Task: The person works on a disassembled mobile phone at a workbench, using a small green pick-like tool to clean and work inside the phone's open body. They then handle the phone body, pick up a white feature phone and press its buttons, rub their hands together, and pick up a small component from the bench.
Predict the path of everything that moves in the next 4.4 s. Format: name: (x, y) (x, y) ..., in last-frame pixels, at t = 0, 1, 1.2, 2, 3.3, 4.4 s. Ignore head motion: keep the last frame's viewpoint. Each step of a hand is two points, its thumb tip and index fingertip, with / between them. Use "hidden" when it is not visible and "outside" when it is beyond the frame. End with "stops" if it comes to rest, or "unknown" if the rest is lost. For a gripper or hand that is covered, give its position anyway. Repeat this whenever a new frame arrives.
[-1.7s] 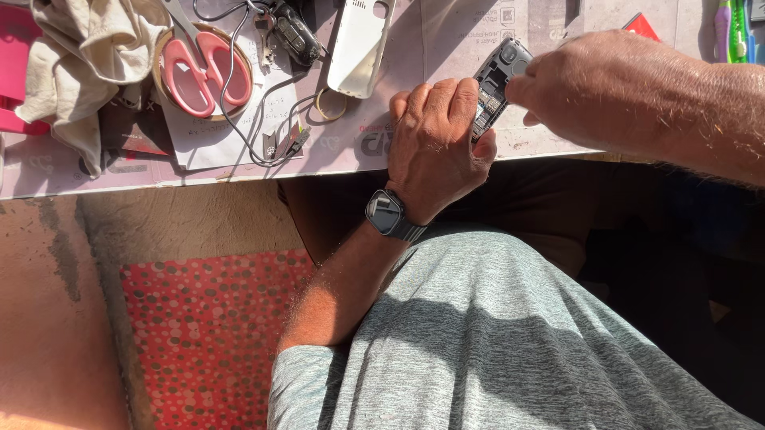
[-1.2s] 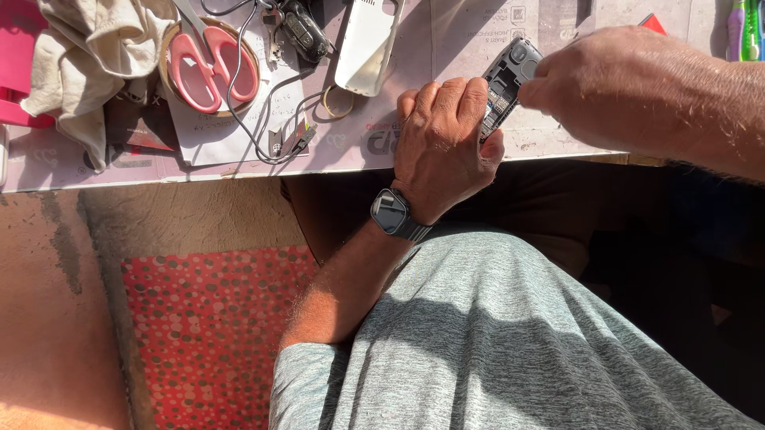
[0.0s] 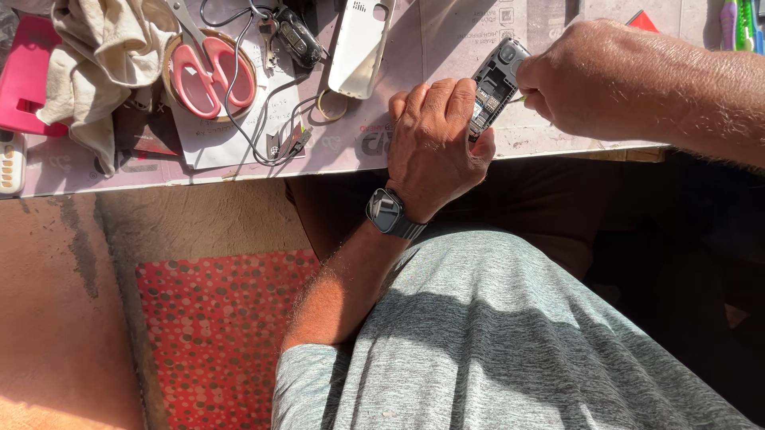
small green screwdriver tool: (524, 98) (520, 99) hidden hidden (520, 98) (548, 91)
right hand: (539, 110)/(547, 91) (542, 113)/(557, 91) (556, 116)/(540, 97) (555, 102)/(551, 85) (551, 96)/(537, 83) (561, 102)/(561, 88)

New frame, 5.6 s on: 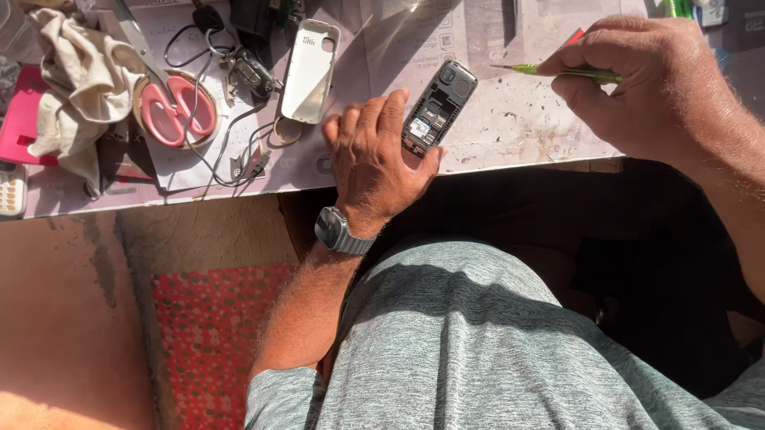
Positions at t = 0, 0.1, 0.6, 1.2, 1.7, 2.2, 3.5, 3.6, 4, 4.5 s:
disassembled black phone body: (439, 109) (440, 110) (439, 112) (436, 111) (445, 107) (440, 109) (440, 122) stops
small green screwdriver tool: (559, 72) (529, 77) (484, 73) (473, 76) (512, 77) (522, 105) (516, 96) (516, 96) (515, 94) (485, 102)
left hand: (441, 151)/(402, 91) (440, 152)/(406, 89) (434, 152)/(406, 90) (437, 151)/(403, 89) (420, 107)/(416, 72) (438, 156)/(413, 95) (444, 151)/(448, 97) (444, 152)/(448, 98) (444, 153)/(450, 99) (439, 148)/(448, 100)
right hand: (559, 84)/(560, 71) (521, 93)/(519, 76) (470, 81)/(491, 38) (468, 81)/(490, 40) (500, 80)/(539, 32) (515, 109)/(553, 68) (510, 98)/(552, 71) (509, 97)/(553, 67) (505, 96)/(545, 66) (495, 86)/(501, 78)

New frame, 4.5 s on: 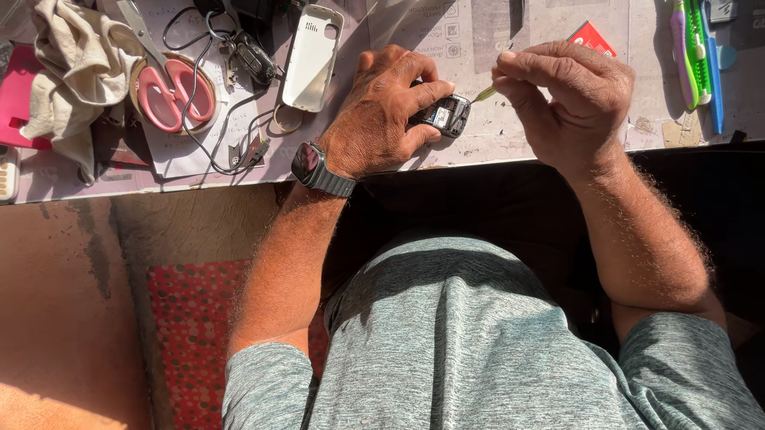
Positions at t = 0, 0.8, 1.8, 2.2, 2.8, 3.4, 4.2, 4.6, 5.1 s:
left hand: (440, 140)/(450, 91) (447, 148)/(452, 92) (451, 147)/(457, 94) (454, 139)/(454, 96) (462, 137)/(458, 95) (457, 147)/(456, 96) (455, 145)/(456, 92) (445, 134)/(454, 91) (450, 141)/(455, 90)
right hand: (499, 77)/(505, 68) (490, 88)/(507, 79) (494, 90)/(487, 88) (500, 83)/(514, 82) (505, 82)/(508, 82) (489, 99)/(493, 88) (492, 100)/(496, 82) (493, 85)/(491, 75) (495, 88)/(507, 82)

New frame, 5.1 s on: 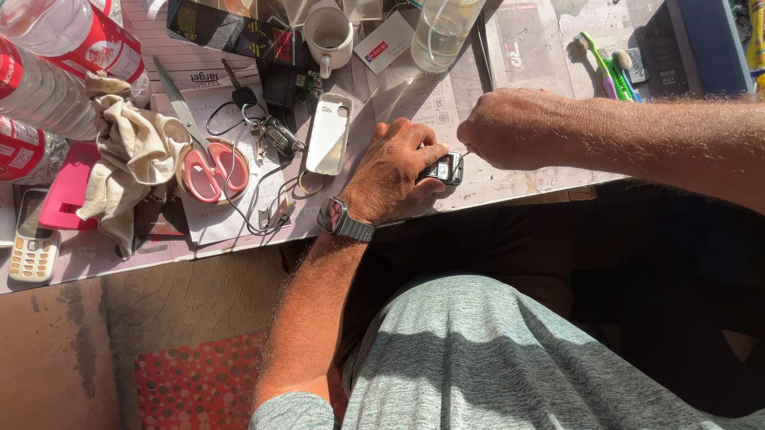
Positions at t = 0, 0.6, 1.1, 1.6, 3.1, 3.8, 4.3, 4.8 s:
disassembled black phone body: (441, 168) (440, 168) (439, 170) (436, 171) (432, 172) (428, 174) (392, 167) (422, 174)
small green screwdriver tool: (467, 153) (469, 149) (464, 153) (460, 157) (462, 157) (507, 161) (536, 166) (543, 178)
left hand: (450, 194)/(448, 154) (446, 192)/(446, 156) (448, 193)/(442, 154) (450, 196)/(441, 153) (442, 196)/(438, 157) (439, 198)/(439, 154) (488, 165)/(484, 162) (423, 204)/(430, 163)
right hand: (479, 149)/(488, 144) (475, 155)/(469, 147) (465, 160)/(480, 150) (465, 146)/(459, 142) (475, 154)/(452, 144) (510, 170)/(506, 156) (532, 174)/(532, 163) (528, 191)/(521, 171)

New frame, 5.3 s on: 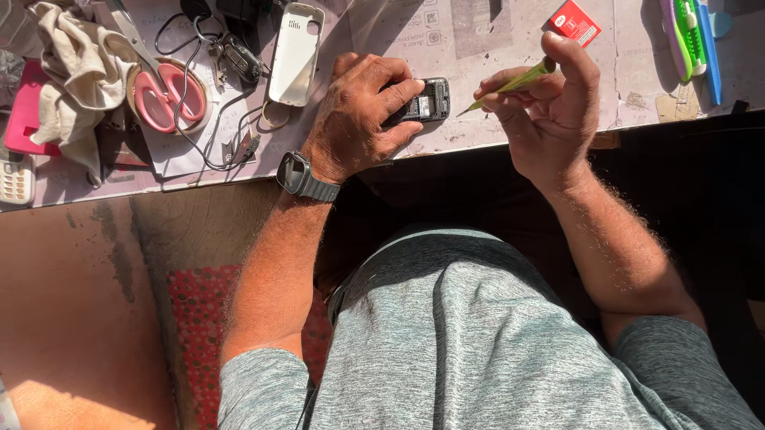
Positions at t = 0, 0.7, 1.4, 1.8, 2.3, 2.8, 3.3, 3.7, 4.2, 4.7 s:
small green screwdriver tool: (508, 87) (498, 91) (461, 107) hidden hidden hidden hidden hidden hidden hidden
right hand: (492, 96)/(541, 47) (483, 102)/(532, 58) (465, 104)/(478, 90) (474, 104)/(461, 90) (484, 115)/(471, 109) (476, 108)/(462, 100) (478, 112)/(464, 106) (477, 114)/(473, 104) (467, 110)/(441, 97) (477, 111)/(460, 100)

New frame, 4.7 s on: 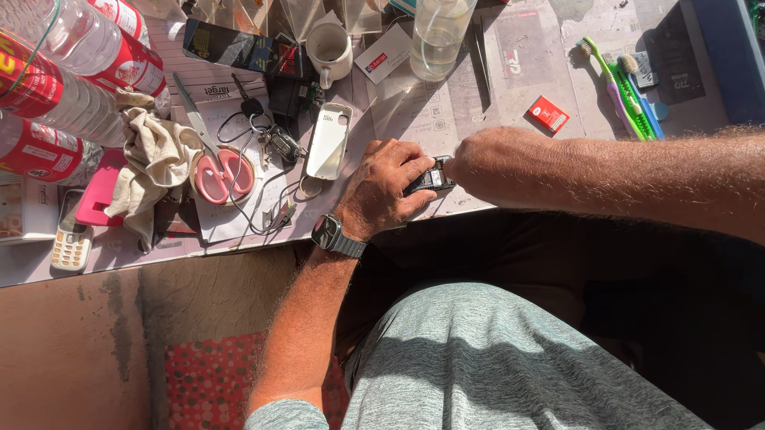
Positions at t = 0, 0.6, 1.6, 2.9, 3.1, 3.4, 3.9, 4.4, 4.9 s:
small green screwdriver tool: hidden hidden hidden hidden hidden hidden hidden (505, 175) (524, 151)
left hand: (433, 199)/(433, 164) (433, 203)/(433, 166) (434, 203)/(433, 166) (433, 203)/(431, 165) (432, 202)/(430, 165) (429, 201)/(427, 166) (429, 200)/(427, 164) (437, 211)/(438, 166) (448, 185)/(445, 178)
right hand: (478, 182)/(463, 174) (472, 183)/(450, 176) (482, 184)/(466, 172) (475, 181)/(447, 176) (484, 183)/(471, 173) (478, 181)/(469, 173) (491, 182)/(468, 179) (513, 184)/(511, 175) (523, 160)/(529, 152)

